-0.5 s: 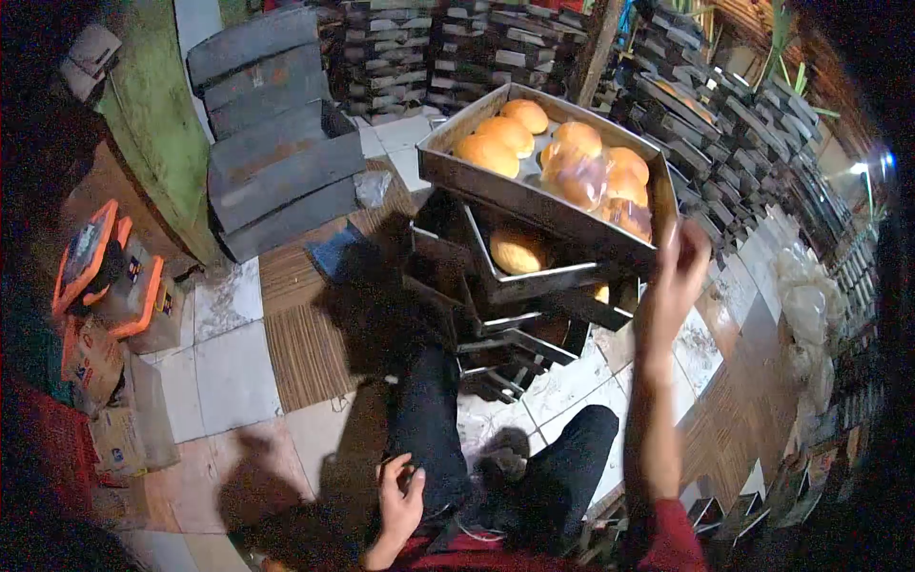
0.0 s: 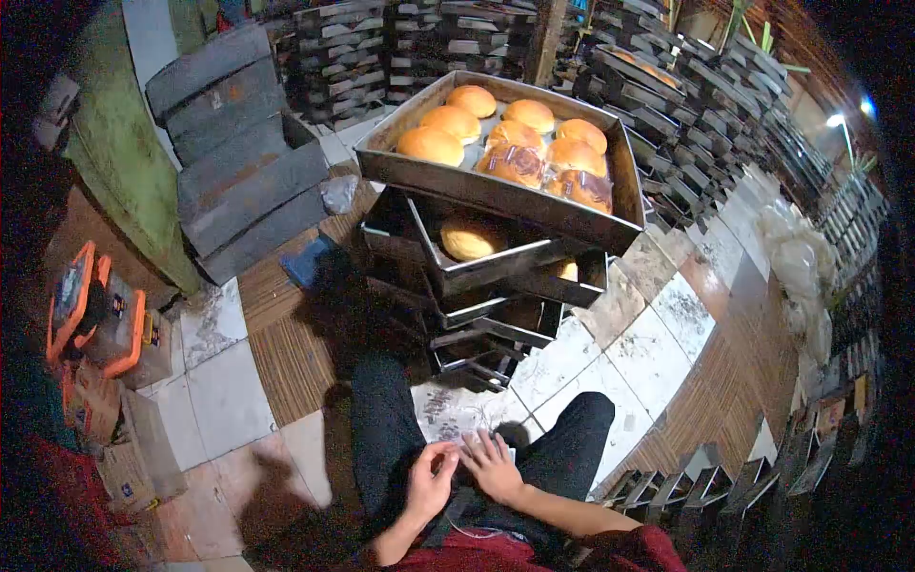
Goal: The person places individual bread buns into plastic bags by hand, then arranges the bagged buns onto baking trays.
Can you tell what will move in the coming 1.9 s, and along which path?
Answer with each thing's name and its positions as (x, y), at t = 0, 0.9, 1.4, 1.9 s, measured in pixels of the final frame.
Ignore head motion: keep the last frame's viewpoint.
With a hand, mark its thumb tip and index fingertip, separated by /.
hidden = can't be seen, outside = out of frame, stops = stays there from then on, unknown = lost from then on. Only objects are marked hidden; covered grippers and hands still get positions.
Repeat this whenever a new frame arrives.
clear printed plastic bag: (463, 458) (446, 461) (482, 462) (435, 427)
left hand: (455, 455)/(453, 447) (422, 435)/(426, 432) (484, 456)/(481, 459) (414, 418)/(444, 415)
right hand: (475, 470)/(464, 452) (488, 466)/(472, 449) (479, 495)/(477, 490) (446, 464)/(434, 448)

